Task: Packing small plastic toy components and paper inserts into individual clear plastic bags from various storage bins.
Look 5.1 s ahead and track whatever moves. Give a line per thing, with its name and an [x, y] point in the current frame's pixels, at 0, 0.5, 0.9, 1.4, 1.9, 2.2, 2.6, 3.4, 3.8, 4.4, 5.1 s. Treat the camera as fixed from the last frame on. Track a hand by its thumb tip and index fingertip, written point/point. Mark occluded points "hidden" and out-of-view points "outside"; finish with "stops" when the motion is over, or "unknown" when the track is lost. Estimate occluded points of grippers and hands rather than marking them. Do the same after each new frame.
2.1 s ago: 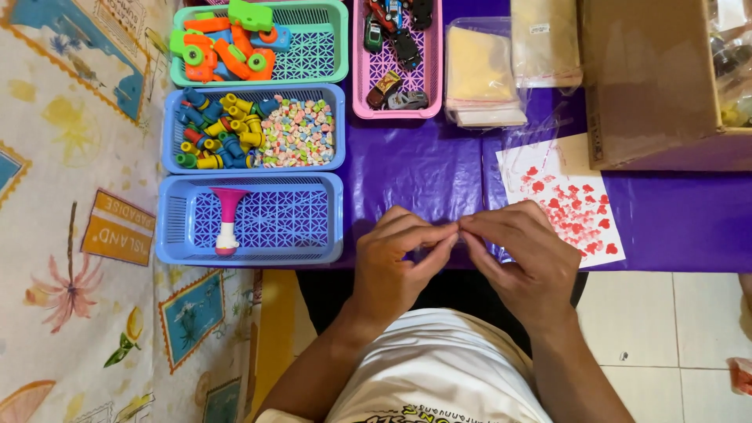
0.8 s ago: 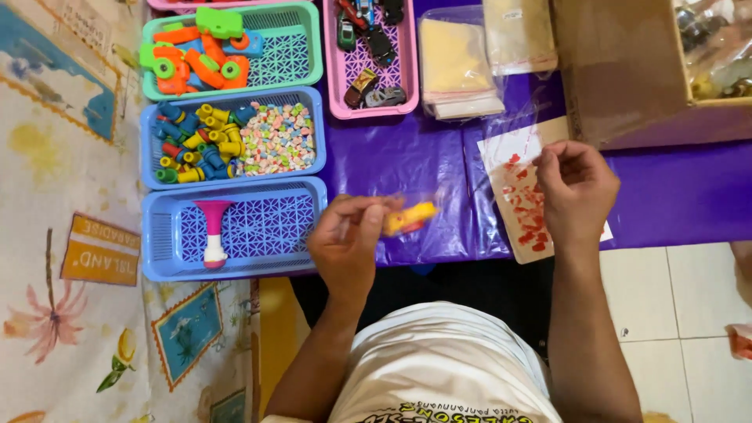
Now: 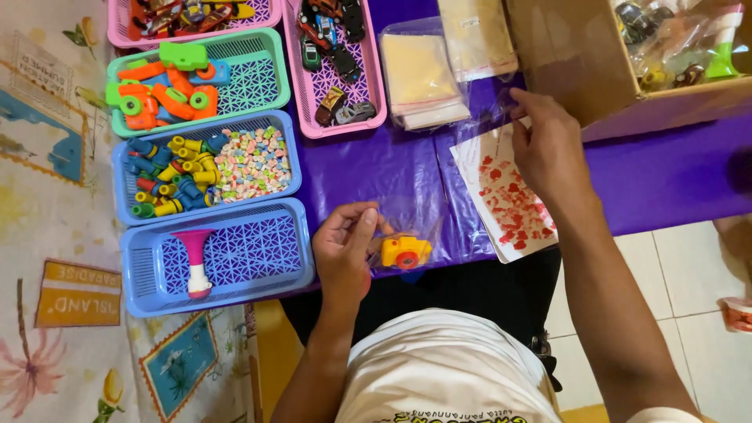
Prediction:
yellow toy camera in clear bag: [405, 248] [397, 246] [402, 229] [404, 232] [408, 221] [419, 238] stops
left hand: [371, 212]/[373, 206] [364, 211]/[366, 202] [395, 229]/[356, 181] [387, 219]/[365, 184] [375, 198]/[376, 187] [382, 208]/[384, 197] [393, 216]/[389, 198] [392, 211]/[392, 200] [390, 211]/[391, 203] [380, 213]/[391, 205] [394, 216]/[391, 203]
right hand: [521, 123]/[514, 93] [428, 217]/[427, 202] [432, 201]/[433, 197] [432, 199]/[433, 198] [440, 194]/[441, 186] [444, 202]/[444, 190] [447, 212]/[444, 199] [450, 204]/[451, 193] [451, 209]/[449, 203] [452, 211]/[444, 208] [452, 208]/[437, 211]

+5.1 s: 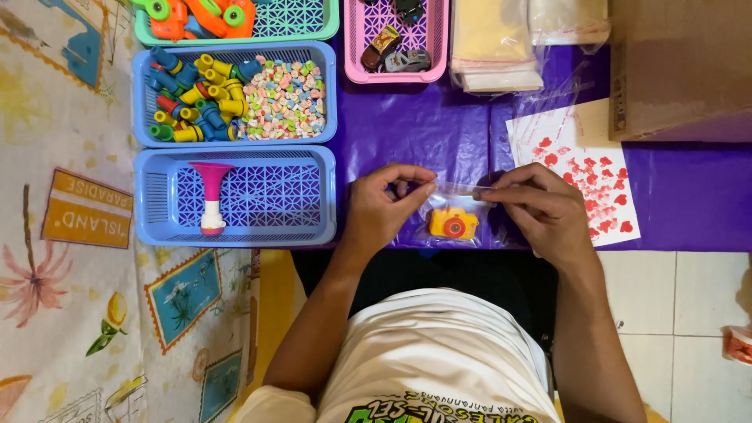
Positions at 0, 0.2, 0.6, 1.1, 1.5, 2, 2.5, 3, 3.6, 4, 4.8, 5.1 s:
yellow toy camera in clear bag: [454, 220] [451, 220] [451, 220] [444, 222] [447, 222] [447, 226] [450, 225] [455, 217] [460, 215] [459, 210] [471, 234] [466, 238]
left hand: [431, 189]/[430, 175] [431, 189]/[430, 175] [430, 187]/[430, 168] [428, 186]/[428, 167] [433, 190]/[430, 169] [451, 209]/[447, 190] [454, 204]/[450, 188] [452, 206]/[453, 184] [462, 208]/[456, 157] [450, 199]/[442, 145] [449, 229]/[460, 154] [478, 242]/[475, 173]
right hand: [498, 192]/[482, 192] [498, 192]/[482, 193] [501, 193]/[479, 196] [504, 193]/[475, 199] [470, 205]/[477, 175] [471, 210]/[480, 189] [460, 204]/[467, 193] [469, 210]/[469, 192] [481, 218]/[483, 191] [514, 204]/[508, 178] [485, 227]/[492, 203] [477, 231]/[482, 204]

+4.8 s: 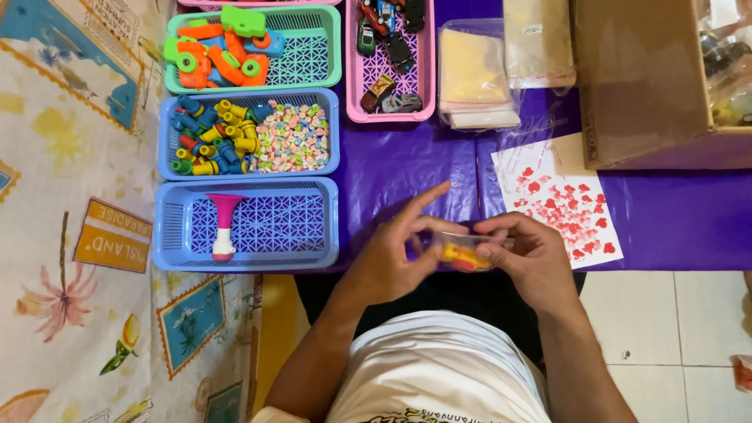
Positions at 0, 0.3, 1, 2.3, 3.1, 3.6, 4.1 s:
yellow toy camera in clear bag: [464, 255] [460, 259] [458, 276] [446, 256] [444, 252] [614, 220] [750, 32]
left hand: [442, 248]/[449, 181] [470, 260]/[464, 198] [424, 272]/[457, 230] [441, 240]/[430, 185] [430, 226]/[418, 178] [462, 249]/[469, 205] [472, 258]/[487, 223]
right hand: [477, 249]/[482, 226] [469, 252]/[473, 227] [477, 267]/[484, 233] [474, 236]/[473, 242] [457, 255]/[452, 230] [643, 223]/[650, 198] outside

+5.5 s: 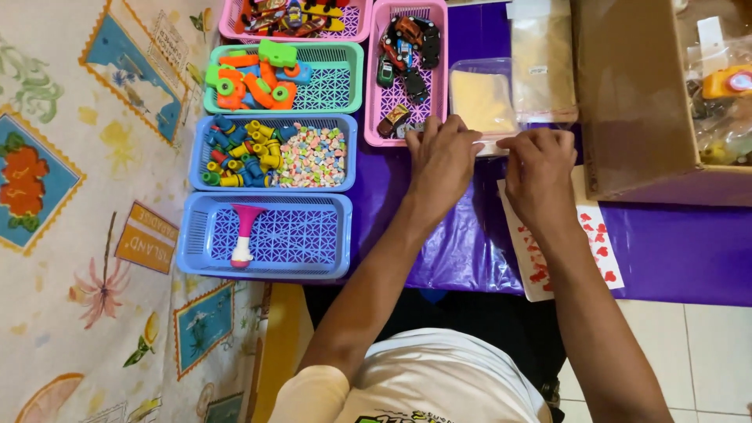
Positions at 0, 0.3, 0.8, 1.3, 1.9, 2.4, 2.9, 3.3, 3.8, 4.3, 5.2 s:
left hand: [483, 147]/[480, 142] [489, 158]/[483, 143] [487, 146]/[489, 141] [486, 129]/[491, 122] [485, 136]/[491, 130] [486, 142]/[489, 132] [489, 156]/[491, 137] [489, 150]/[493, 137] [489, 155]/[490, 139] [484, 153]/[487, 146] [502, 163]/[504, 134]
right hand: [516, 153]/[503, 148] [525, 159]/[524, 144] [512, 155]/[508, 152] [512, 148]/[505, 142] [500, 143]/[498, 141] [500, 149]/[500, 147] [508, 146]/[508, 143] [505, 145]/[504, 136] [507, 142]/[502, 141] [506, 153]/[508, 149] [627, 144]/[623, 154]

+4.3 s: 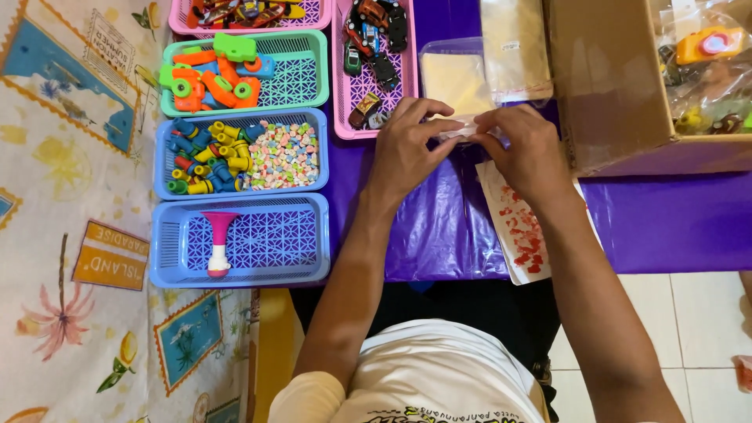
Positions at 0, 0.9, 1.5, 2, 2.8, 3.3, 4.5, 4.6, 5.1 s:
clear plastic bag with white header: hidden [525, 129] [483, 184] [450, 195] [443, 224] stops
clear plastic bag with white header: hidden [532, 121] [488, 170] [463, 180] [573, 135] [540, 144] [533, 133] [535, 137] [544, 127]
left hand: [456, 137]/[458, 130] [473, 147]/[472, 117] [434, 191]/[429, 177] [415, 199]/[407, 185] [423, 177]/[413, 147] [456, 118]/[449, 121] [452, 117]/[446, 118] [451, 117]/[453, 116] [443, 95]/[444, 99]
right hand: [478, 135]/[480, 131] [596, 118]/[593, 128] [550, 164]/[548, 168] [506, 177]/[517, 173] [579, 133]/[594, 147] [569, 154]/[565, 154] [558, 155]/[568, 161] [564, 155]/[574, 160] [568, 155]/[579, 161]

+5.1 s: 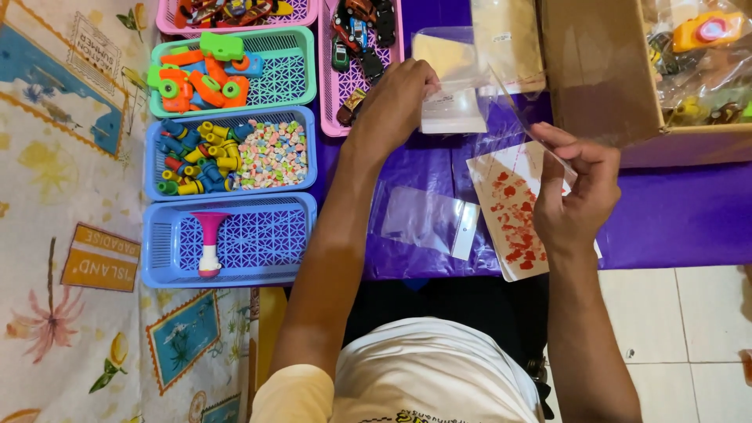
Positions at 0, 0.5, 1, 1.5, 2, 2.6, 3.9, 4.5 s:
clear plastic bag with white header: [430, 222] [430, 222] [430, 222] [430, 222] [430, 222] [430, 222] [422, 207] [403, 227]
clear plastic bag with white header: [526, 122] [477, 143] [448, 118] [451, 109] hidden hidden hidden hidden
left hand: [429, 90]/[431, 95] [436, 71]/[435, 78] [437, 82]/[437, 86] [437, 105]/[445, 96] [437, 110]/[448, 91] [435, 99]/[442, 84] [386, 225]/[388, 205] [391, 230]/[392, 222]
right hand: [551, 151]/[562, 156] [507, 165]/[492, 154] [441, 156]/[449, 127] [471, 148]/[470, 127] [482, 138]/[472, 122] [466, 142]/[462, 134] [449, 231]/[454, 213] [429, 233]/[432, 211]

